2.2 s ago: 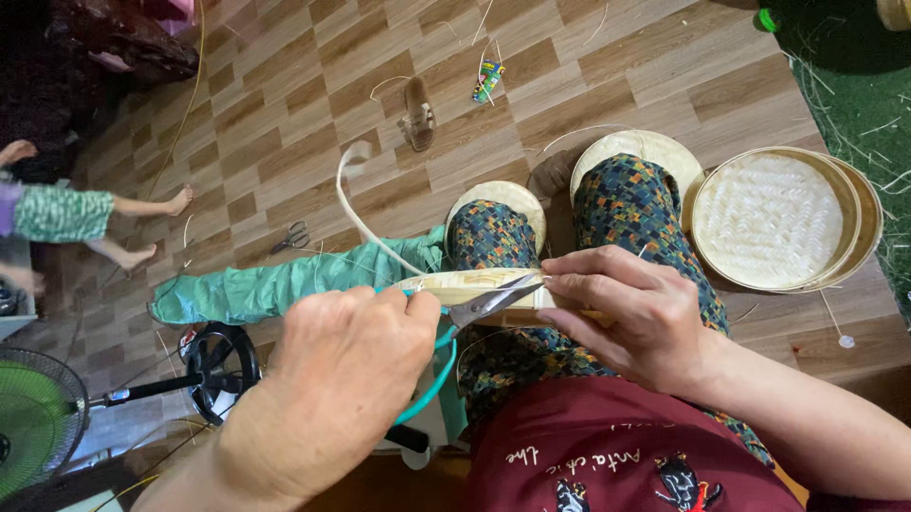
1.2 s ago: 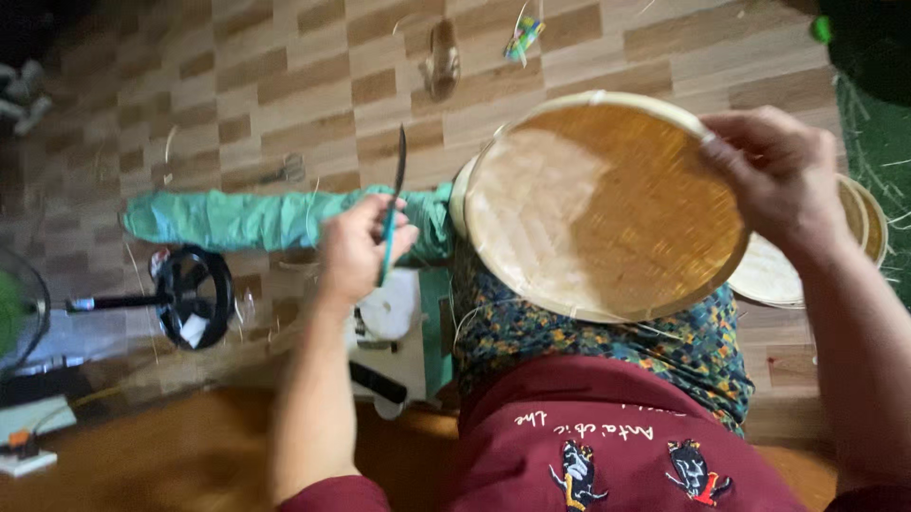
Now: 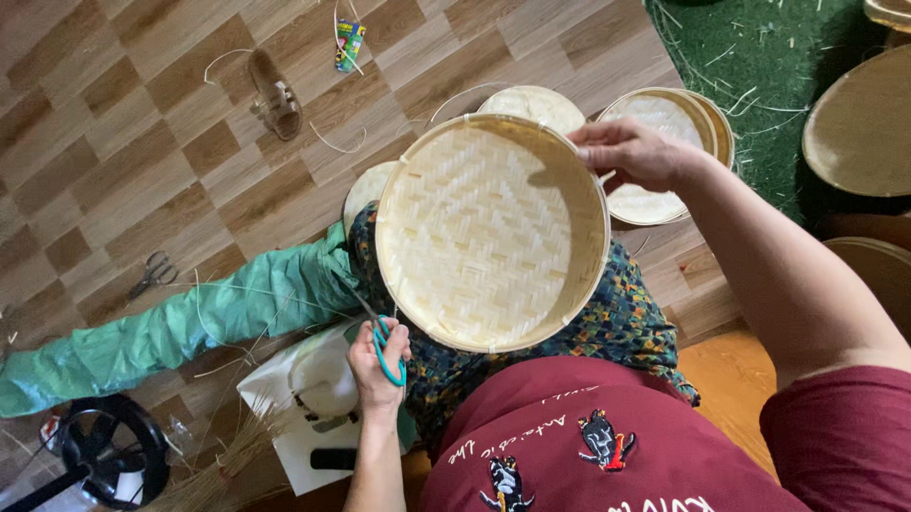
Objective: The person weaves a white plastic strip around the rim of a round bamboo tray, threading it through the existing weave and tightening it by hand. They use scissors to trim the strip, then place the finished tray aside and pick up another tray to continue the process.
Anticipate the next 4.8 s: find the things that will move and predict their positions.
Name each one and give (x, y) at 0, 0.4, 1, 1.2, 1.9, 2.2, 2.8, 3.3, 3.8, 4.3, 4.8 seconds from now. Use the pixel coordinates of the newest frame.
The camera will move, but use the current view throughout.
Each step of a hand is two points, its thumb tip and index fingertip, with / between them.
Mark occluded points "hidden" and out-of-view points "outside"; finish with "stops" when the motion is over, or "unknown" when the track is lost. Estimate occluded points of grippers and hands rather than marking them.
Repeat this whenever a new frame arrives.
round bamboo tray with white rim ties: (491, 232) (496, 227) outside outside (505, 15) (527, 8) (510, 42) (495, 102) (465, 165) (449, 203) (431, 215)
teal-handled scissors: (382, 336) (384, 339) (531, 326) (525, 288) (521, 269) (453, 273) (387, 269) (351, 273) (333, 230) (374, 224) (509, 254)
white plastic strip: (397, 306) (439, 231) (608, 291) (608, 296) (613, 292) (578, 286) (534, 280) (528, 284) (519, 289) (541, 292) (588, 295)
left hand: (401, 321)/(394, 319) (405, 327)/(398, 324) (527, 325)/(519, 320) (532, 307)/(526, 279) (542, 278)/(520, 265) (485, 272)/(468, 259) (414, 262)/(408, 257) (388, 252)/(388, 252) (375, 220)/(383, 223) (416, 219)/(415, 213) (525, 267)/(506, 258)
right hand: (568, 154)/(546, 147) (597, 181)/(573, 158) outside (784, 3)/outside (639, 117)/(654, 75) (630, 119)/(643, 85) (617, 148)/(624, 115) (606, 177)/(603, 135) (586, 200)/(577, 160) (570, 217)/(558, 173) (562, 231)/(551, 183)

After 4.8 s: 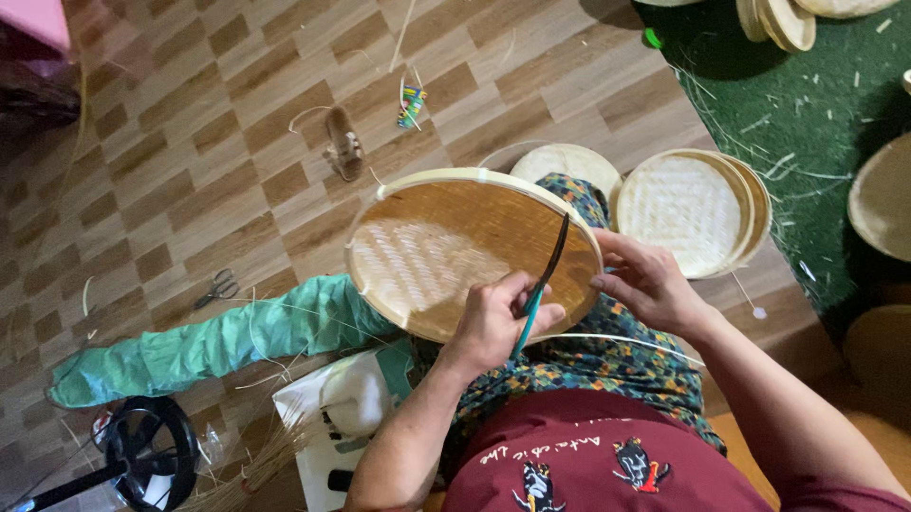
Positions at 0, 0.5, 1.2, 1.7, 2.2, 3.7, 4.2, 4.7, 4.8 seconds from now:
round bamboo tray with white rim ties: (473, 256) (486, 213) outside outside hidden hidden hidden hidden hidden
teal-handled scissors: (539, 289) (551, 356) (483, 343) (440, 335) (365, 381) (380, 455) stops
white plastic strip: (615, 338) (617, 342) (560, 342) (522, 342) (530, 300) (558, 258) (499, 254) (541, 245) (542, 241)
left hand: (556, 309)/(539, 300) (560, 372)/(554, 347) unknown
right hand: (594, 280)/(585, 235) (614, 248)/(614, 201) outside (560, 405)/(539, 355) (605, 248)/(583, 255) (635, 244)/(634, 236) (734, 160)/(737, 160) (852, 133)/(846, 136) (872, 130)/(869, 134)

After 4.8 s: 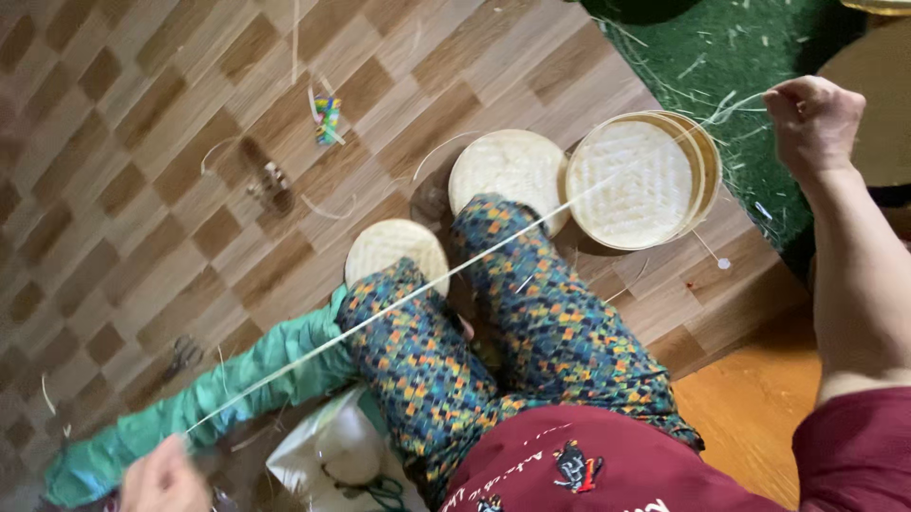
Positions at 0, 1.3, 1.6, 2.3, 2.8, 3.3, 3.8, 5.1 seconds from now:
white plastic strip: (463, 266) (384, 225) (385, 274) (386, 394) (380, 402) (336, 351) (287, 296) (320, 285)
round woven bamboo tray: (635, 182) (636, 142) (494, 181) (444, 264) (431, 247) (429, 286) (436, 319) (451, 315)
left hand: (186, 419)/(175, 410) (380, 307)/(395, 294) (434, 257)/(441, 235) (332, 341)/(351, 316) (303, 348)/(328, 304) (292, 358)/(308, 311) (301, 351)/(305, 316) (323, 334)/(331, 305)
right hand: (764, 76)/(762, 80) (652, 143)/(649, 116) (495, 305)/(465, 292) (581, 241)/(555, 227) (575, 238)/(553, 221) (554, 239)/(539, 227) (538, 265)/(514, 242) (563, 278)/(548, 270)

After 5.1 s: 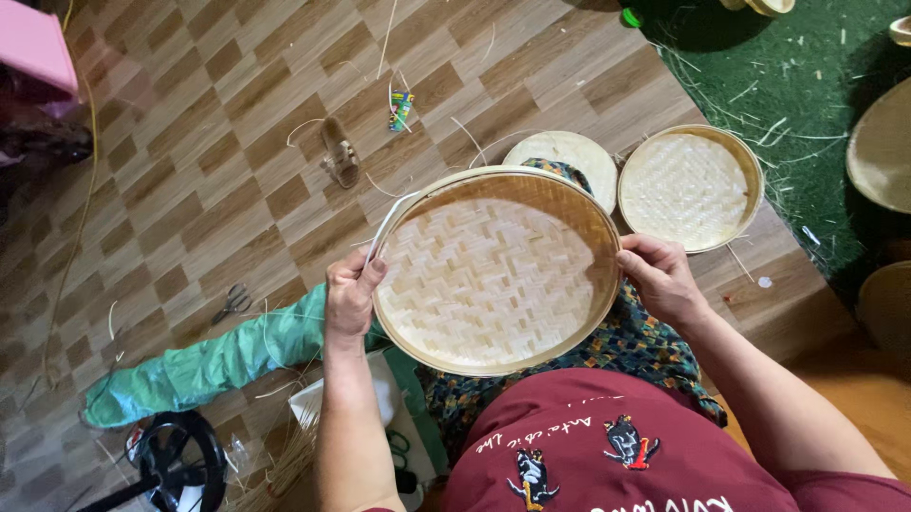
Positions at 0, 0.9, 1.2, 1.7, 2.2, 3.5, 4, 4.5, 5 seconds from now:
white plastic strip: (387, 220) (424, 221) (421, 207) (367, 194) (85, 126) (245, 454) outside (275, 472) outside
round woven bamboo tray: (494, 270) (523, 261) (528, 252) (465, 232) (488, 234) (477, 299) (479, 299) (476, 291) (476, 292)
long metal needle: hidden hidden hidden hidden hidden (422, 368) (435, 355) (446, 326) (441, 335)
left hand: (383, 260)/(391, 243) (439, 249)/(433, 212) (378, 230)/(381, 223) (327, 230)/(330, 227) (151, 293)/(163, 292) (398, 407)/(383, 402) (454, 416)/(432, 426) (445, 369)/(436, 372) (468, 406)/(448, 406)
right hand: (603, 242)/(589, 235) (460, 217)/(446, 200) (469, 194)/(455, 176) (442, 161)/(422, 137) (449, 169)/(444, 155) (494, 340)/(491, 318) (498, 342)/(492, 321) (494, 318)/(487, 301) (500, 327)/(476, 303)

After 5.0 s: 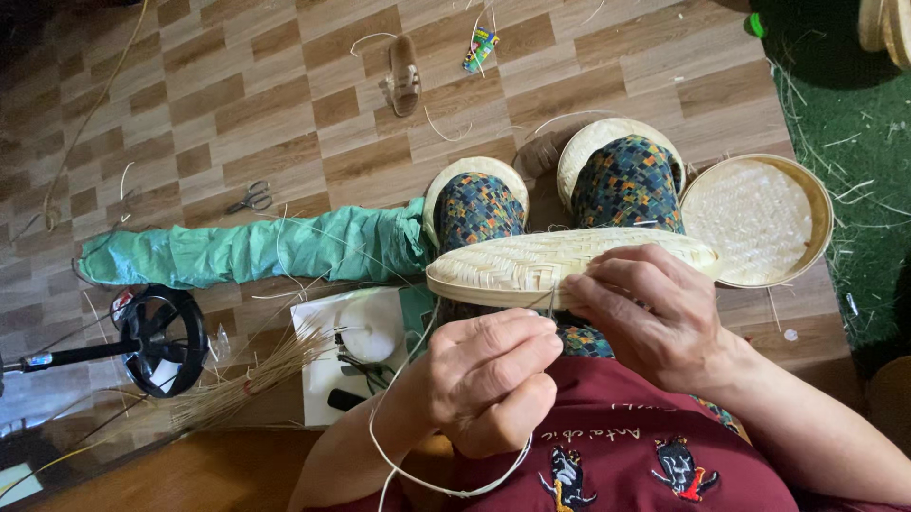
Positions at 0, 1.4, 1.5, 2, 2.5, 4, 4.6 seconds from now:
white plastic strip: (391, 466) (512, 65) (523, 61) (540, 55) (533, 54) (614, 247) (583, 288)
round woven bamboo tray: (572, 266) (557, 207) (560, 211) (563, 206) (567, 203) (573, 192) (565, 194)
long metal needle: (541, 300) (561, 173) (563, 178) (564, 200) (563, 164) hidden hidden
left hand: (548, 380)/(535, 375) (558, 226)/(560, 210) (558, 234)/(561, 224) (548, 262)/(560, 255) (537, 203)/(547, 197) (568, 150)/(565, 142) (525, 226)/(511, 187)
right hand: (582, 308)/(574, 277) (590, 179)/(591, 152) (591, 182)/(592, 156) (591, 171)/(597, 143) (589, 165)/(595, 140) (582, 133)/(557, 102) (569, 140)/(541, 103)

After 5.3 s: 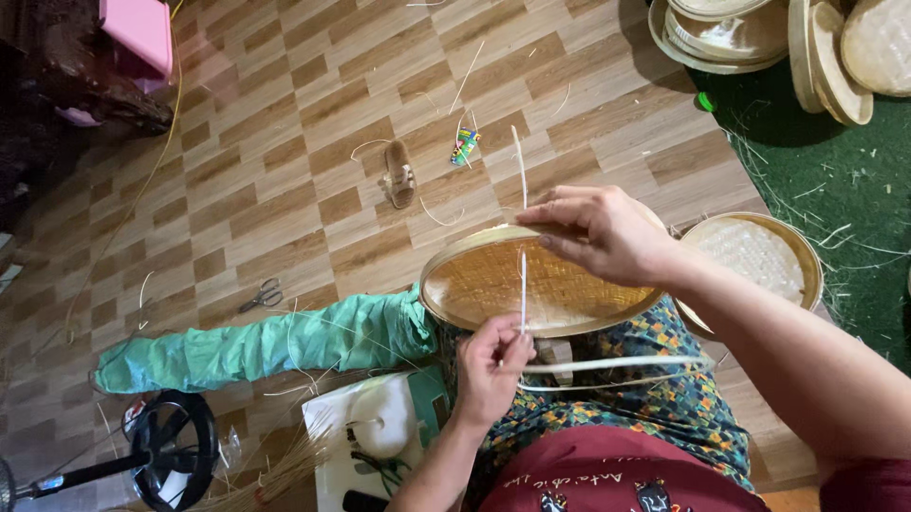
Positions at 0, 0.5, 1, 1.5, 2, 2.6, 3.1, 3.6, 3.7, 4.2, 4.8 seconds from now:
white plastic strip: (598, 364) (584, 477) (553, 450) outside (595, 488) (592, 469) outside (584, 438) (591, 431) outside outside
round woven bamboo tray: (544, 279) (547, 297) (556, 356) (558, 362) (552, 356) (557, 353) (553, 347) stops
long metal needle: hidden hidden (503, 421) (524, 408) (511, 382) (492, 373) (487, 413) (492, 361) (500, 361) (475, 385) (500, 376)
left hand: (526, 335)/(526, 318) (508, 432)/(501, 373) (492, 484)/(472, 482) (484, 447)/(470, 433) (484, 380)/(493, 374) (441, 364)/(445, 355) (454, 361)/(469, 360) (483, 314)/(491, 317) (490, 313)/(495, 316) (435, 406)/(426, 387) (462, 390)/(453, 375)
right hand: (541, 245)/(520, 217) (537, 279)/(526, 253) (553, 399)/(567, 381) (557, 413)/(571, 393) (561, 407)/(572, 384) (560, 396)/(574, 369) (561, 388)/(575, 367) (557, 379)/(571, 359) (561, 382)/(573, 358) stops

